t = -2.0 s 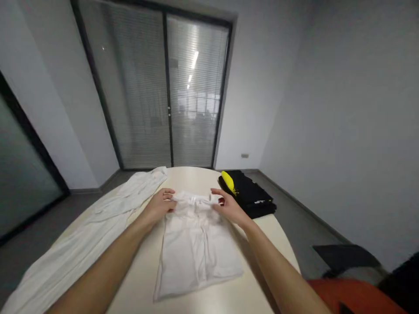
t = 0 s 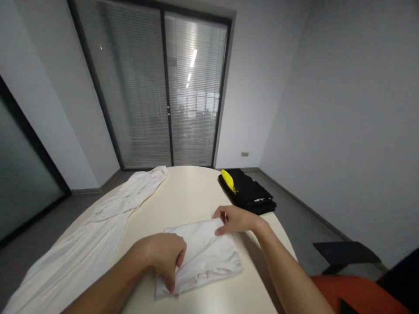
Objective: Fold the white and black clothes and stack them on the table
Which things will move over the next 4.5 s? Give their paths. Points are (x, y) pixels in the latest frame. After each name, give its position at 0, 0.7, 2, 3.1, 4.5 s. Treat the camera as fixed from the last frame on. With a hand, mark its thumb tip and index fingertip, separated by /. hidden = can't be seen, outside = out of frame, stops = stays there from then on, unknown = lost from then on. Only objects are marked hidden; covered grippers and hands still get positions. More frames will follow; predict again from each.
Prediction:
white T-shirt: (198, 255) (196, 229) (193, 223) (206, 218) (222, 195)
left hand: (170, 295)/(176, 272) (167, 215)/(171, 211) (185, 221)/(183, 203) (196, 231)/(201, 233) (186, 219)/(185, 209)
right hand: (218, 236)/(216, 221) (215, 207)/(216, 204) (197, 244)/(196, 212) (213, 202)/(219, 212) (221, 175)/(215, 172)

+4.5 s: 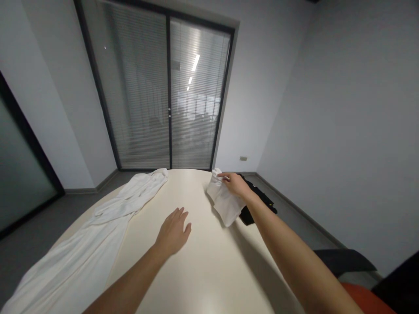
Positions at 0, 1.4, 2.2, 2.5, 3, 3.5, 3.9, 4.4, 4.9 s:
white T-shirt: (225, 200) (249, 184) (243, 184) (249, 185) stops
white T-shirt: (94, 232) (94, 232) (94, 232) (94, 232) (97, 235) (128, 239) (141, 240) (177, 244) (165, 238)
left hand: (188, 223)/(187, 213) (188, 223)/(189, 214) (188, 224)/(188, 213) (188, 224)/(188, 214) (155, 206)/(146, 201) (187, 221)/(182, 214) (180, 224)/(179, 213) (185, 220)/(183, 217) (142, 207)/(136, 202)
right hand: (224, 180)/(218, 176) (236, 196)/(240, 188) (239, 185)/(246, 181) (229, 186)/(234, 177) (210, 208)/(209, 203) (203, 216)/(200, 204) (197, 220)/(195, 213) (201, 215)/(198, 204) (205, 216)/(202, 215)

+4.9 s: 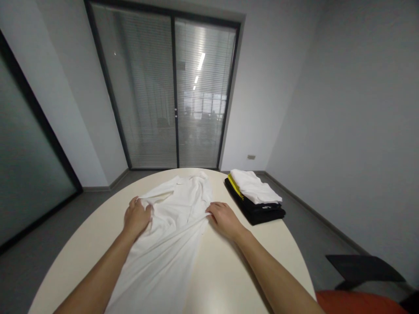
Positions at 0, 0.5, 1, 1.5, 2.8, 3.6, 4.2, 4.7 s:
white T-shirt: (169, 235) (175, 238) (174, 236) (176, 231) (179, 230) (180, 231) (185, 232) (177, 240)
left hand: (149, 205)/(143, 200) (171, 217)/(170, 206) (162, 217)/(166, 207) (167, 219)/(165, 205) (167, 226)/(171, 213) (170, 243)/(174, 214) (163, 266)/(171, 219) (167, 238)/(158, 233)
right hand: (209, 215)/(206, 214) (219, 208)/(215, 203) (210, 217)/(203, 216) (219, 213)/(211, 207) unknown

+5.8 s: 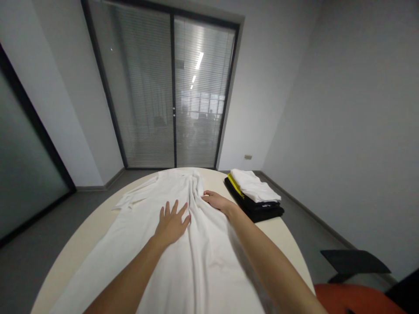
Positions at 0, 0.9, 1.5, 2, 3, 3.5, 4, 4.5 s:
left hand: (188, 217)/(186, 204) (187, 217)/(185, 205) (187, 217)/(185, 204) (188, 218)/(185, 204) (184, 220)/(179, 208) (186, 221)/(183, 206) (187, 226)/(182, 210) (187, 222)/(184, 210)
right hand: (200, 200)/(200, 199) (217, 192)/(221, 190) (223, 189)/(225, 187) unknown

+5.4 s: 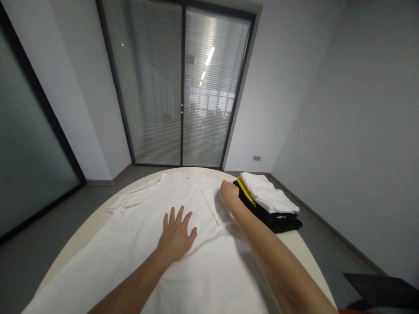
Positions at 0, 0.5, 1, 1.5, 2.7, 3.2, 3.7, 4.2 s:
left hand: (193, 229)/(190, 213) (196, 220)/(191, 206) (198, 217)/(191, 203) (201, 223)/(194, 208) (203, 229)/(200, 214) (202, 229)/(200, 214) unknown

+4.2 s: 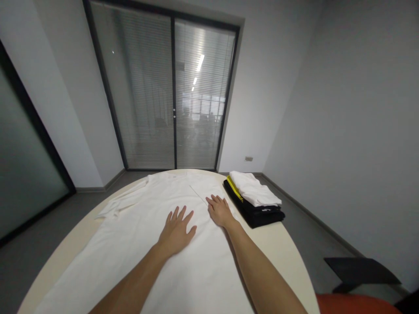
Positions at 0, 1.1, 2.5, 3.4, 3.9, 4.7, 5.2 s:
white T-shirt: (170, 241) (170, 240) (166, 244) (164, 243) (166, 244) (181, 243) (181, 247)
left hand: (194, 227)/(192, 212) (193, 226)/(192, 211) (189, 222)/(189, 210) (185, 222)/(182, 210) (181, 225)/(183, 212) unknown
right hand: (210, 204)/(207, 197) (204, 198)/(212, 191) (203, 193)/(205, 184) (186, 204)/(187, 198) (190, 210)/(190, 199) (220, 218)/(225, 211) (243, 238)/(238, 218)

